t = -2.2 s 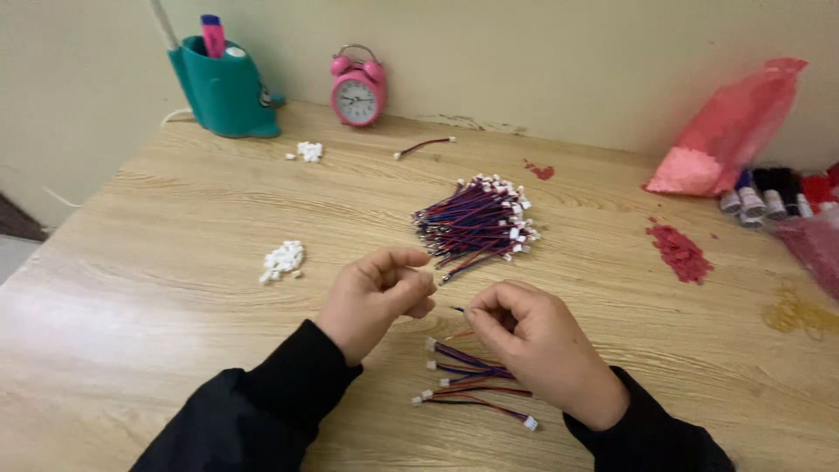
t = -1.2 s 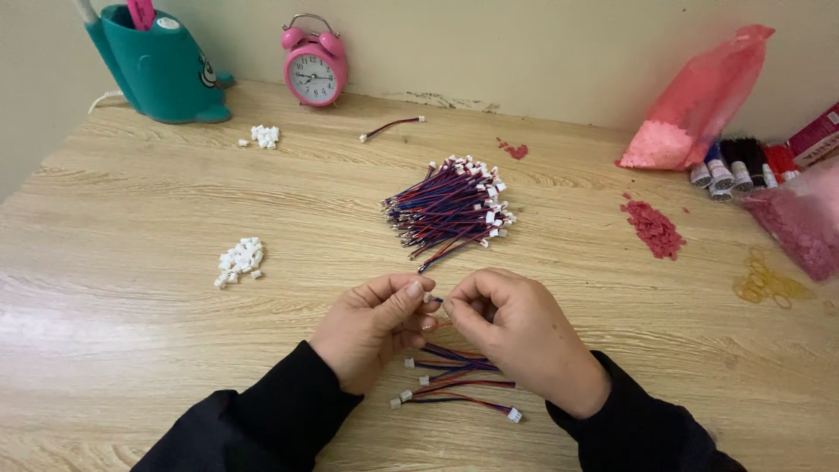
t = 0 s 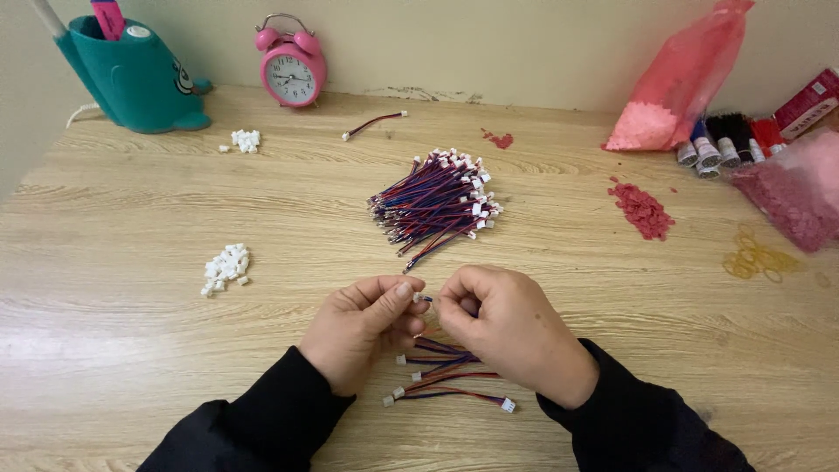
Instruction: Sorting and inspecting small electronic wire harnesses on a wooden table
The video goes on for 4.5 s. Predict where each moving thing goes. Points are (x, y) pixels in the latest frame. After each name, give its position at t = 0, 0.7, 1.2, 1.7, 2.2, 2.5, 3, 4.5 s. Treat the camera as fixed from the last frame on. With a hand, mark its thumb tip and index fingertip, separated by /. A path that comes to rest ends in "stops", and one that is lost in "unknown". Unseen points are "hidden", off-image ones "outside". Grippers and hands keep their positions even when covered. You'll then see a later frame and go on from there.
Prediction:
blue and orange wire harness: (431, 304) (434, 309) (431, 309) (426, 307) (419, 297) (419, 292) (422, 291) (432, 280)
small white connector housing: (418, 298) (419, 300) (421, 302) (419, 300) (408, 286) (401, 283) (406, 289) (410, 289)
left hand: (408, 289)/(419, 288) (408, 292)/(419, 290) (413, 296)/(419, 297) (411, 294)/(419, 296) (400, 279)/(407, 284) (392, 279)/(395, 268) (399, 284)/(397, 271) (399, 287)/(399, 272)
right hand: (443, 306)/(451, 319) (440, 304)/(451, 319) (439, 309)/(447, 321) (432, 303)/(440, 316) (420, 300)/(410, 299) (418, 323)/(411, 319) (421, 304)/(428, 304) (426, 289)/(429, 296)

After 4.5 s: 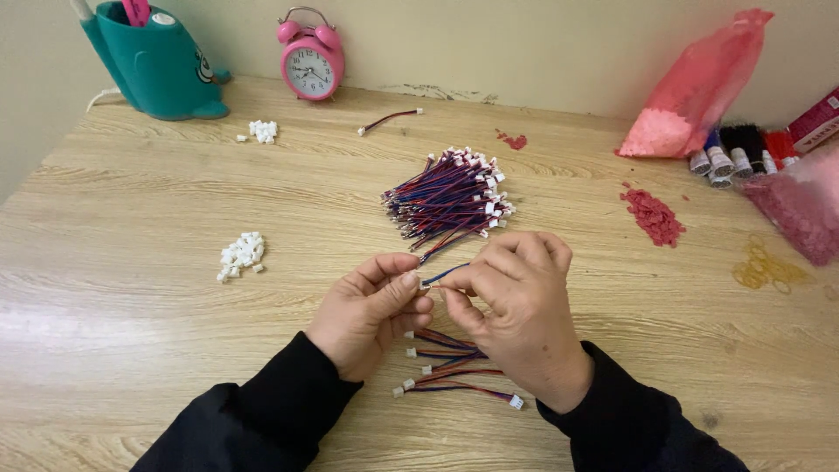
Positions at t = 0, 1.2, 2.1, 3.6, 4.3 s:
blue and orange wire harness: (450, 274) (469, 285) (463, 337) stops
blue and orange wire harness: hidden hidden (473, 251) (450, 285) (445, 285)
left hand: (413, 281)/(413, 266) (419, 281)/(418, 264) (452, 327)/(455, 309) (418, 290)/(418, 300) (428, 289)/(429, 287)
right hand: (443, 283)/(447, 290) (528, 217)/(524, 210) (518, 222)/(509, 217) (463, 280)/(460, 255) (454, 284)/(466, 302)

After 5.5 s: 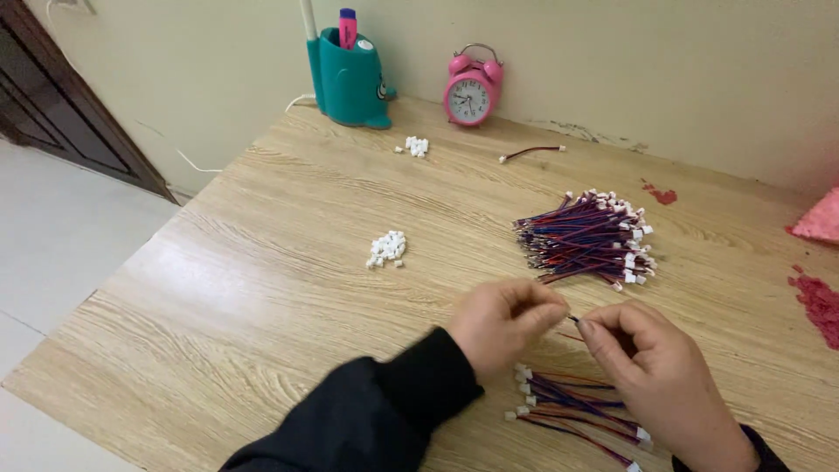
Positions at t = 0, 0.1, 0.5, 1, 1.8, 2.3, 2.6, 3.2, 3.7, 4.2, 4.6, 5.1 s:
left hand: (564, 312)/(562, 317) (497, 274)/(500, 253) (396, 259)/(393, 265) (454, 284)/(457, 284) (543, 309)/(549, 304) (553, 321)/(559, 318) (554, 322)/(555, 329) (536, 310)/(541, 303) (543, 316)/(553, 309) stops
right hand: (586, 329)/(582, 333) (587, 330)/(584, 333) (578, 332)/(576, 340) (584, 331)/(585, 345) (590, 329)/(589, 344) (588, 332)/(592, 345) (588, 336)/(591, 346) (590, 337)/(591, 349) (585, 335)/(588, 350) (588, 337)/(595, 347) stops

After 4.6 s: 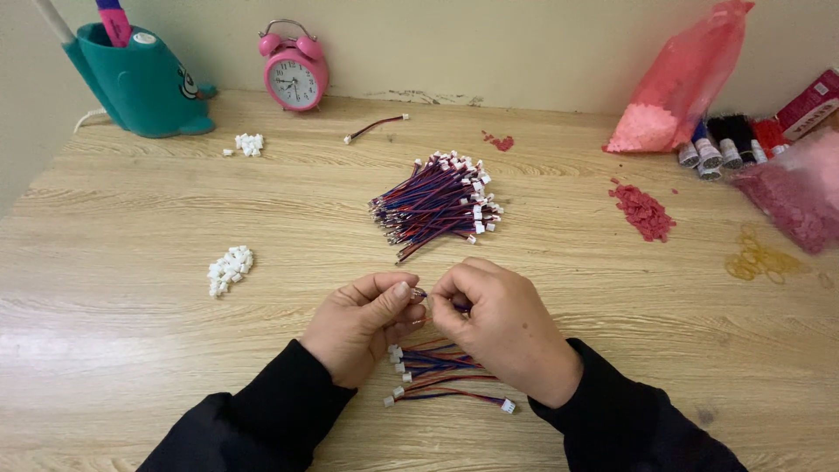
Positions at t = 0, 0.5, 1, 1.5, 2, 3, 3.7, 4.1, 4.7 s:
left hand: (403, 292)/(411, 282) (406, 297)/(412, 284) (412, 299)/(421, 289) (416, 298)/(422, 290) (421, 296)/(425, 289) (417, 292)/(423, 288) (420, 292)/(425, 289) (417, 287)/(423, 284) (407, 285)/(411, 286)
right hand: (438, 300)/(443, 309) (439, 301)/(444, 309) (438, 297)/(442, 314) (435, 296)/(438, 308) (436, 297)/(436, 302) (434, 295)/(432, 302) (438, 293)/(433, 301) (434, 289)/(432, 296) (417, 292)/(415, 301)

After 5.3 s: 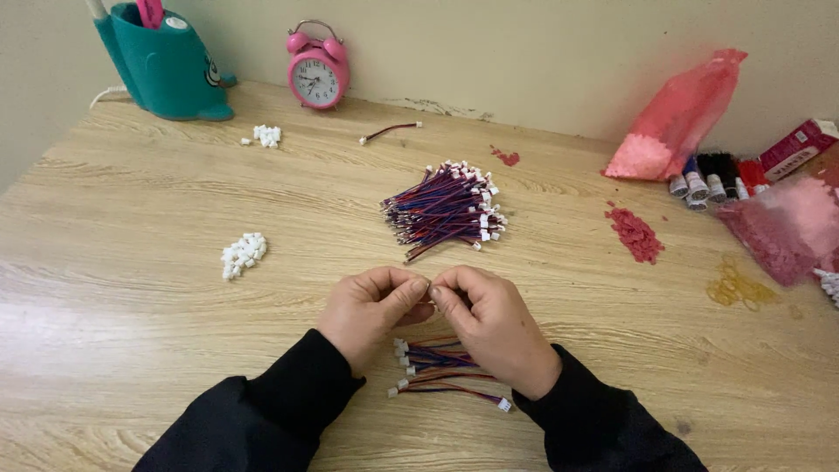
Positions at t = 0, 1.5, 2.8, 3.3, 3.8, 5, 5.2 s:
blue and orange wire harness: (433, 295) (428, 283) (433, 283) (435, 283) (436, 285) (618, 281) (618, 281)
small white connector housing: hidden (417, 274) (420, 281) (422, 283) (423, 283) (568, 272) (568, 272)
left hand: (426, 282)/(428, 285) (407, 272)/(410, 276) (412, 274)/(411, 262) (412, 278)/(413, 262) (412, 278)/(412, 262) (479, 415)/(495, 385) outside/(423, 446)
right hand: (434, 286)/(429, 292) (434, 291)/(425, 289) (438, 286)/(443, 287) (442, 282)/(445, 288) (446, 279)/(451, 294) (710, 279)/(743, 239) (706, 188)/(796, 71)

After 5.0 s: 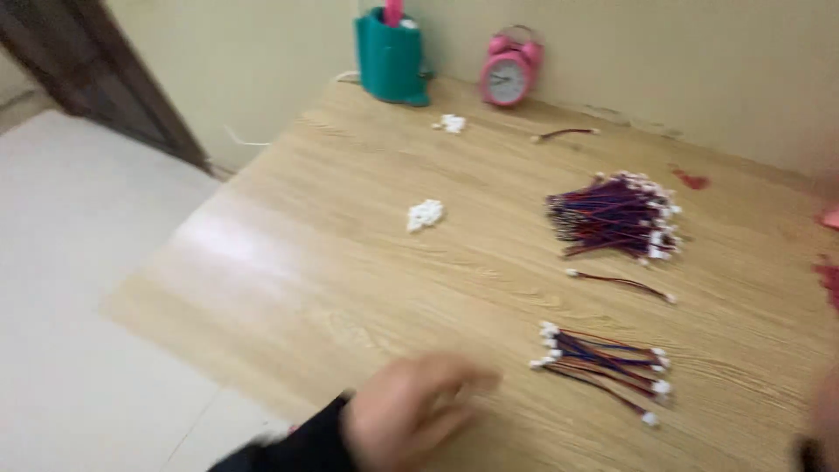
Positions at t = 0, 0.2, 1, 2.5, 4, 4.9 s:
left hand: (477, 409)/(495, 381) outside/(416, 431) (439, 286)/(443, 279) (422, 247)/(434, 233) (475, 284)/(479, 288) (453, 290)/(455, 287)
right hand: (715, 282)/(749, 241) (673, 182)/(750, 69) (524, 252)/(518, 241) (503, 218)/(497, 208) (483, 283)/(475, 277) (481, 283)/(468, 271)

